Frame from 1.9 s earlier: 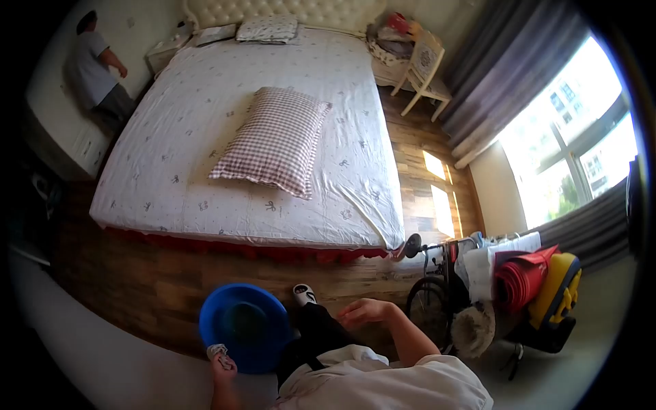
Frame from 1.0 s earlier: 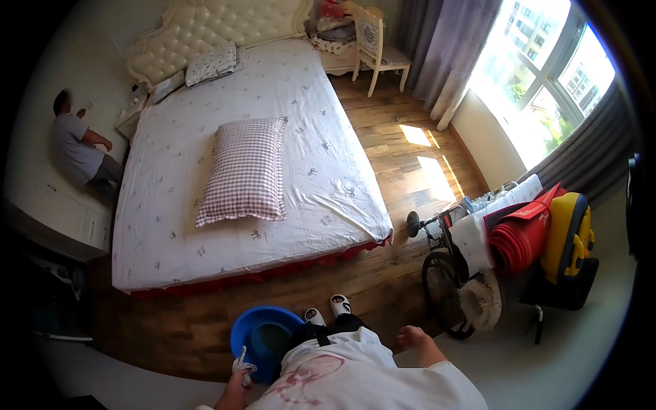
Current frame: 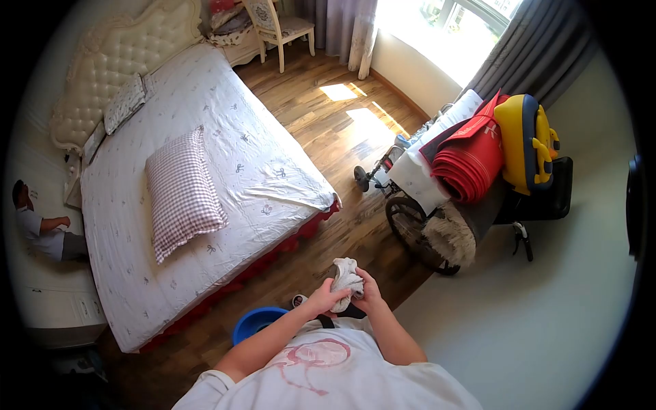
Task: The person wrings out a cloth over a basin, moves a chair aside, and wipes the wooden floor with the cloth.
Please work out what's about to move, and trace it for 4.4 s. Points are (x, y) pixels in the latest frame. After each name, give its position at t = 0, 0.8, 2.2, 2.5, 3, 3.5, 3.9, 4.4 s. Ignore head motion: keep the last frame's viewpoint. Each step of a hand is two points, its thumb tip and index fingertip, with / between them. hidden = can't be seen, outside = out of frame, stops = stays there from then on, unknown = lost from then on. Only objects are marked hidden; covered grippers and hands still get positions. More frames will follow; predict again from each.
off-white cloth: (345, 280) (376, 251) (355, 261) (372, 273) (356, 265) (381, 245) (398, 240) (376, 237)
left hand: (350, 291)/(342, 287) (372, 244)/(365, 239) (327, 267)/(325, 246) (374, 270)/(371, 272) (300, 261)/(293, 260) (377, 266)/(372, 245) (398, 255)/(398, 239) (378, 252)/(373, 240)
right hand: (358, 268)/(347, 267) (387, 247)/(390, 238) (403, 255)/(396, 250) (383, 249)/(375, 252) (396, 237)/(389, 236) (397, 227)/(386, 226) (406, 248)/(405, 253) (372, 261)/(366, 208)

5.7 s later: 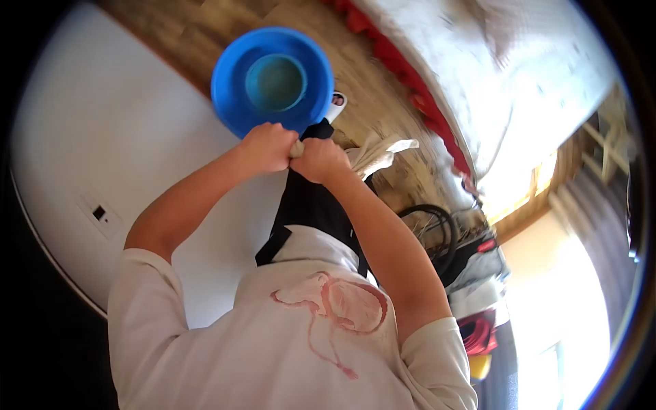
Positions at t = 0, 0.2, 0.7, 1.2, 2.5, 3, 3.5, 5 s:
off-white cloth: (343, 157) (298, 107) (273, 113) (286, 101) (281, 76) (264, 93) (279, 110) (279, 105)
left hand: (285, 155)/(283, 148) (251, 137)/(249, 135) (254, 111)/(252, 95) (262, 109)/(263, 109) (260, 101)/(261, 102) (257, 105)/(255, 103) (262, 103)/(261, 100) (258, 102)/(259, 98)
right hand: (296, 161)/(307, 155) (261, 130)/(271, 124) (253, 115)/(261, 111) (271, 110)/(277, 111) (267, 101)/(274, 95) (267, 97)/(270, 93) (269, 109)/(275, 106) (262, 109)/(265, 107)

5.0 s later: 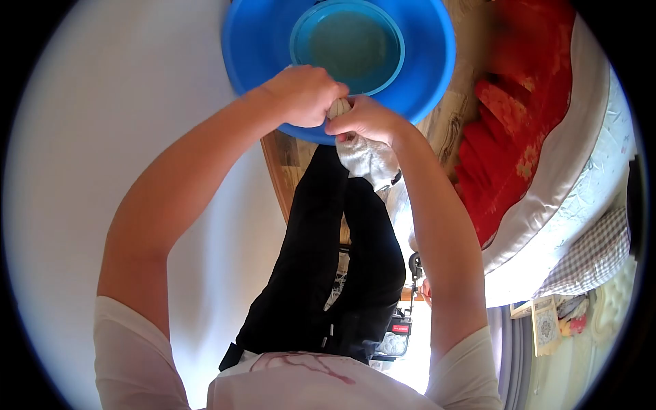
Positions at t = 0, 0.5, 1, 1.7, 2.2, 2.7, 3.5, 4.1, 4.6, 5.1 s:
off-white cloth: (359, 149) (315, 126) (334, 109) (391, 153) (334, 154) (343, 93) (335, 150) (326, 98) (389, 134) (355, 111)
left hand: (326, 105)/(333, 96) (322, 125)/(334, 117) (308, 118)/(326, 89) (351, 144)/(313, 123) (401, 108)/(371, 76) (322, 90)/(326, 83) (358, 107)/(336, 112) (316, 100)/(334, 64) (411, 134)/(384, 74) (370, 64)/(379, 59)
right hand: (326, 128)/(329, 123) (342, 90)/(343, 82) (347, 125)/(355, 115) (402, 172)/(382, 187) (386, 180)/(362, 186) (342, 116)/(343, 111) (349, 83)/(349, 80) (332, 131)/(331, 127) (389, 133)/(381, 162) (339, 139)/(347, 176)

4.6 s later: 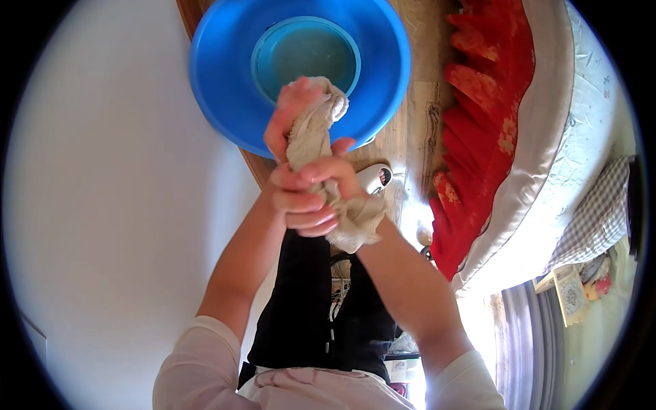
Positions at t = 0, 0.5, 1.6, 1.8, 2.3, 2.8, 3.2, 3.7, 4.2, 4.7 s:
off-white cloth: (316, 154) (267, 147) (283, 165) (297, 165) (301, 178) (285, 166) (287, 107) (277, 134) (309, 165) (264, 190)
left hand: (344, 146)/(302, 99) (283, 96)/(285, 90) (293, 138)/(272, 141) (288, 132)/(276, 143) (267, 157)/(282, 169) (288, 157)/(296, 153) (282, 124)/(296, 91) (300, 136)/(276, 137) (259, 125)/(271, 147) (215, 151)/(220, 162)
right hand: (310, 154)/(313, 181) (248, 178)/(265, 205) (306, 104)/(301, 99) (301, 102)/(300, 98) (283, 114)/(287, 114) (307, 121)/(308, 118) (310, 141)/(324, 137) (312, 118)/(313, 113) (277, 105)/(285, 105) (321, 149)/(317, 115)

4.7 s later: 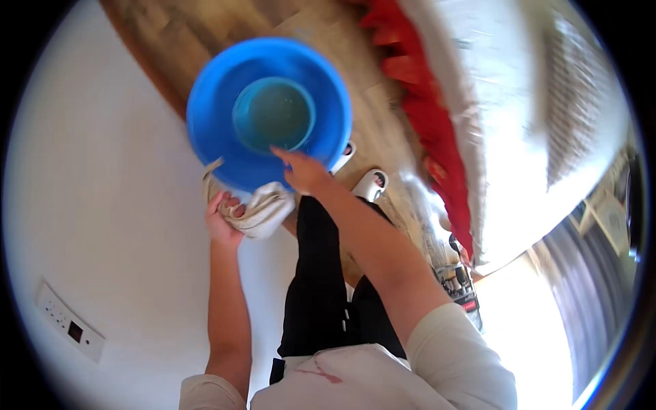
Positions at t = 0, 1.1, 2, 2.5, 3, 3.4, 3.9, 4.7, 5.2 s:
off-white cloth: (256, 210) (469, 308) (522, 355) (557, 327) (575, 282) (596, 272) (613, 238) (623, 223) (624, 220)
cream upholstered wooden chair: (605, 217) (605, 217) (605, 217) (605, 217) (605, 217) (605, 217) (605, 217) (605, 217) (595, 234)
left hand: (218, 193)/(223, 199) (460, 321)/(456, 308) (534, 356)/(530, 353) (572, 313)/(572, 308) (586, 282)/(587, 275) (608, 254)/(608, 245) (618, 234)/(616, 228) (629, 217)/(626, 216) (627, 218)/(625, 215)
right hand: (285, 172)/(275, 150) (402, 363)/(404, 356) (510, 357)/(512, 352) (532, 350)/(535, 343) (559, 290)/(565, 282) (594, 283)/(594, 278) (619, 261)/(618, 262) (625, 240)/(624, 238) (611, 271)/(611, 270)

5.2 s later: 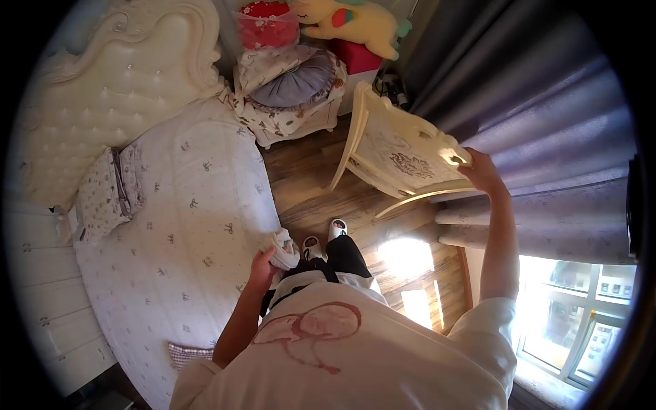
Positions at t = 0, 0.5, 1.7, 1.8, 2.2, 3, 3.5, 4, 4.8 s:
off-white cloth: (284, 250) (303, 258) (326, 221) (320, 215) (317, 192) (309, 171) (298, 171) (303, 160) (303, 168)
cream upholstered wooden chair: (405, 164) (431, 214) (381, 179) stops
left hand: (271, 246)/(277, 240) (289, 254)/(292, 250) (326, 230)/(329, 233) (324, 225)/(326, 230) (313, 198)/(312, 200) (300, 175)/(297, 175) (281, 161)/(282, 163) (275, 157)/(276, 161) (291, 178)/(290, 172)
right hand: (460, 168)/(460, 152) (520, 245)/(516, 244) (334, 216)/(332, 227) (329, 214)/(328, 224) (322, 196)/(325, 204) (324, 157)/(329, 158) (324, 168)/(325, 160) (333, 146)/(333, 140) (301, 165)/(313, 154)

